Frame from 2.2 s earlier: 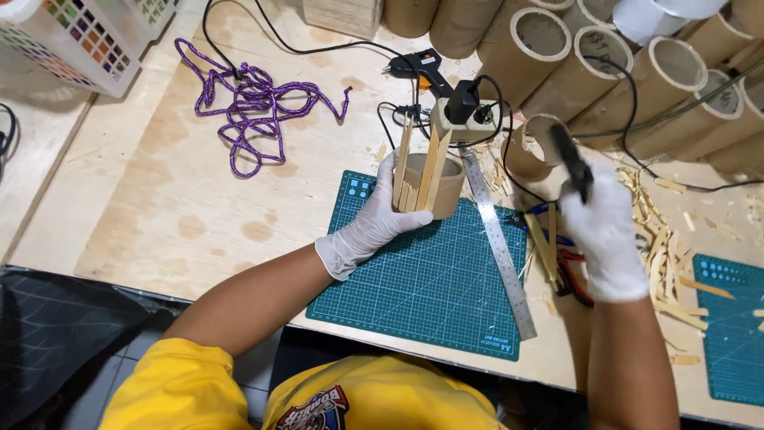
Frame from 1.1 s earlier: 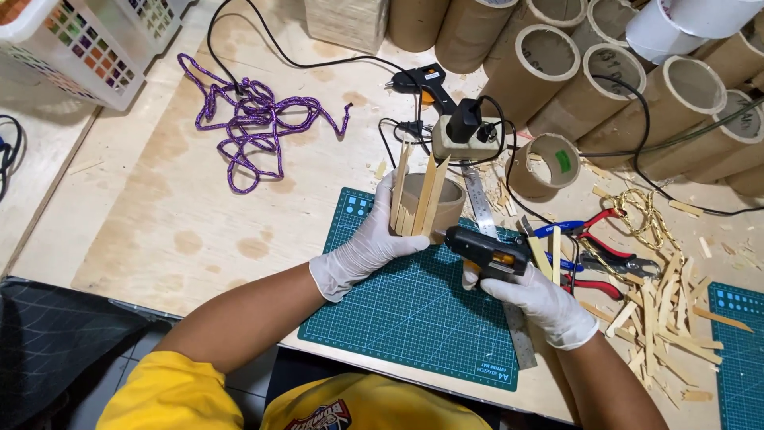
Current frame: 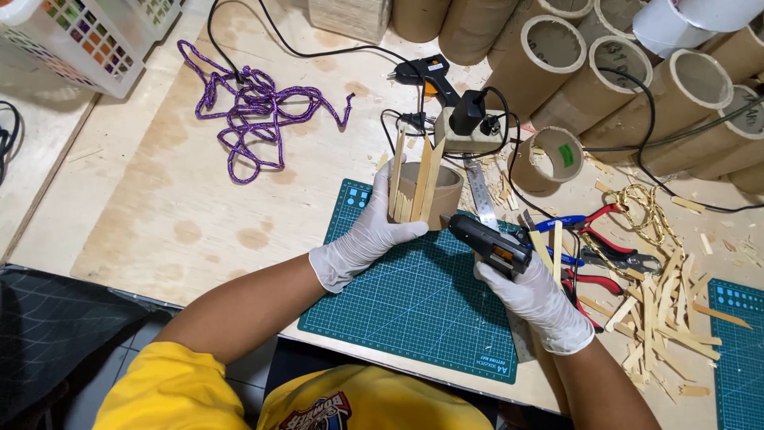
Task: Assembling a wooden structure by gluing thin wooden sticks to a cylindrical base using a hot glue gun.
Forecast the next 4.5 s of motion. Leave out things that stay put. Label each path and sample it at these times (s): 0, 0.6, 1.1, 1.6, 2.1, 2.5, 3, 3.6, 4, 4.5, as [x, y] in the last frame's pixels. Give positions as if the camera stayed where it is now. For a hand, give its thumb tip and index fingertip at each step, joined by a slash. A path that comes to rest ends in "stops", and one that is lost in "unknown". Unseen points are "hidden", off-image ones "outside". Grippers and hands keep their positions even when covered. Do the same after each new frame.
black hot glue gun: [489, 244] [483, 246] [481, 245] [481, 246] [481, 247] [481, 246] [480, 246] [481, 246] [482, 245] [524, 210]
right hand: [468, 267]/[474, 239] [460, 261]/[473, 242] [458, 259]/[470, 235] [460, 259]/[470, 245] [463, 265]/[474, 248] [467, 269]/[480, 250] [466, 268]/[479, 250] [467, 269]/[483, 252] [468, 268]/[483, 252] [528, 241]/[533, 210]

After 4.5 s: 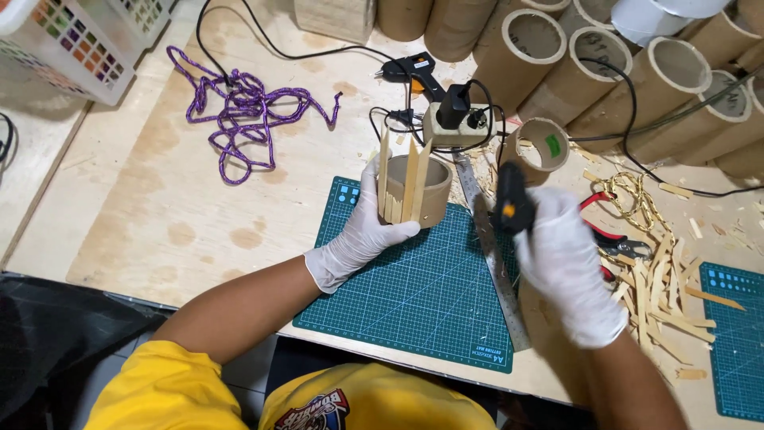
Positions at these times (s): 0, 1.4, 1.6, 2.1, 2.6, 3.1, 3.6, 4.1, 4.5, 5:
black hot glue gun: [513, 201] [548, 155] stops
short wooden stick: hidden hidden hidden hidden hidden hidden [479, 240] [431, 213] [430, 212] [428, 207]
right hand: [520, 232]/[522, 201] [653, 375]/[658, 362] [639, 371]/[649, 360] [646, 358]/[646, 351] [682, 356]/[681, 340] [693, 317]/[701, 297] [496, 242]/[491, 233] [445, 208]/[442, 196] [439, 200]/[432, 192] [436, 195]/[430, 184]

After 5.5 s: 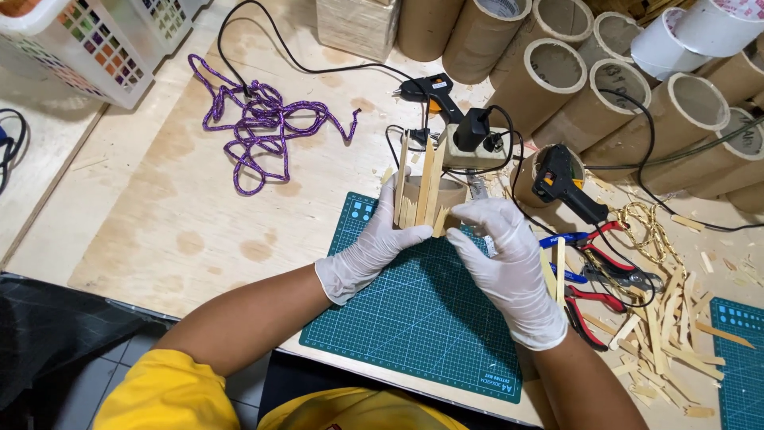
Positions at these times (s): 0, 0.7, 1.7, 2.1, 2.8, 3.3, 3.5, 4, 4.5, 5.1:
black hot glue gun: [565, 183] [565, 183] [565, 183] [565, 183] [565, 183] [559, 179] [558, 178] [567, 220] [505, 274] [499, 269]
left hand: [436, 234]/[409, 170] [434, 234]/[407, 170] [433, 232]/[406, 170] [434, 229]/[404, 169] [433, 229]/[405, 167] [426, 230]/[412, 164] [424, 235]/[414, 166] [427, 242]/[414, 171] [439, 254]/[412, 169] [444, 260]/[417, 174]
right hand: [448, 229]/[456, 206] [438, 233]/[448, 205] [438, 230]/[447, 203] [439, 228]/[447, 202] [440, 230]/[445, 203] [554, 221]/[573, 172] [562, 220]/[577, 173] [565, 262]/[553, 205] [496, 308]/[495, 277] [490, 308]/[488, 279]

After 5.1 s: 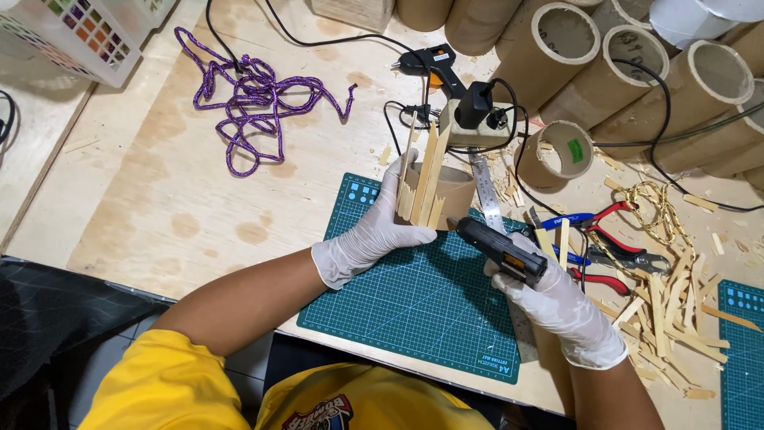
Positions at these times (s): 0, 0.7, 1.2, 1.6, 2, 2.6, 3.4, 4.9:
right hand: [491, 289]/[490, 260] [491, 279]/[494, 244] [493, 284]/[498, 241] [495, 285]/[500, 239] [500, 278]/[500, 243] [498, 280]/[500, 241] [497, 284]/[503, 241] [517, 287]/[512, 245]

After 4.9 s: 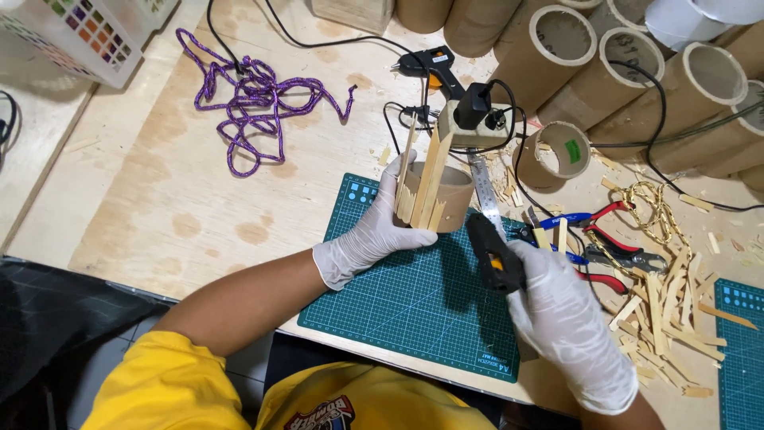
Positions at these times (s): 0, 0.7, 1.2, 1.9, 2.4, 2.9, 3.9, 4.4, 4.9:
black hot glue gun: [494, 253] [579, 165] stops
short wooden stick: [437, 216] [427, 209] [420, 204] [422, 209] [431, 219] [441, 230] stops
short wooden stick: hidden hidden hidden hidden hidden [541, 302] [458, 233] stops
left hand: [435, 237]/[412, 152] [433, 235]/[424, 160] [430, 228]/[415, 146] [433, 233]/[417, 150] [437, 239]/[421, 156] [437, 249]/[412, 159] stops
right hand: [516, 286]/[511, 244] [715, 292]/[723, 270] [640, 370]/[648, 354] [640, 379]/[645, 364] [640, 381]/[646, 369] [544, 318]/[534, 307] [466, 230]/[472, 216] [462, 232]/[467, 215] [459, 231]/[464, 212]

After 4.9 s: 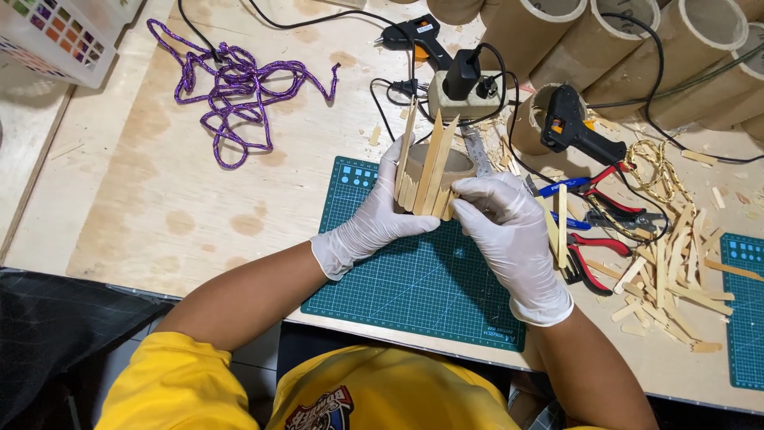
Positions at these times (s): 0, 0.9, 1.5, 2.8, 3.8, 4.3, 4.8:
cardboard cylinder with wooden sticks: [434, 180] [432, 178] [432, 177] [434, 178] [470, 180] [548, 67] [474, 156]
left hand: [439, 226]/[411, 135] [438, 225]/[409, 133] [439, 223]/[409, 133] [444, 230]/[406, 125] [447, 220]/[422, 145] [495, 84]/outside [494, 206]/[455, 96]
right hand: [455, 204]/[458, 184] [448, 212]/[459, 186] [445, 210]/[461, 181] [444, 226]/[477, 141] [573, 187]/[501, 133] [609, 84]/outside [490, 192]/[538, 107]

